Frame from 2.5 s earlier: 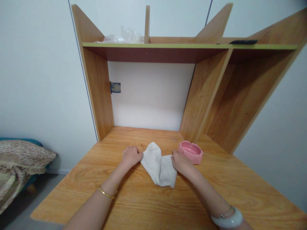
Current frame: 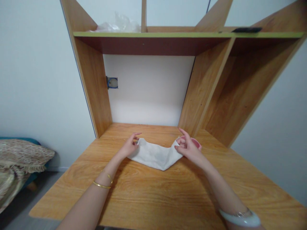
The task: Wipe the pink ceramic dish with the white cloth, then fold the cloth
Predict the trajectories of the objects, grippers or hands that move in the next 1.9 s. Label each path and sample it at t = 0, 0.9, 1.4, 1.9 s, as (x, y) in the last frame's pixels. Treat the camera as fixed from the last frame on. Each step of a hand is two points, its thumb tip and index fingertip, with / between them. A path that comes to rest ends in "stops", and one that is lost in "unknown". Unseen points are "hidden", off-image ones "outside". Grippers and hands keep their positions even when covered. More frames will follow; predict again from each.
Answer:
white cloth: (155, 156) (156, 155) (147, 154) (147, 152)
left hand: (135, 146)/(140, 135) (135, 148)/(139, 137) (133, 148)/(137, 145) (133, 145)/(131, 148)
right hand: (176, 147)/(179, 129) (181, 148)/(180, 134) (152, 141)/(153, 126) (128, 154)/(131, 138)

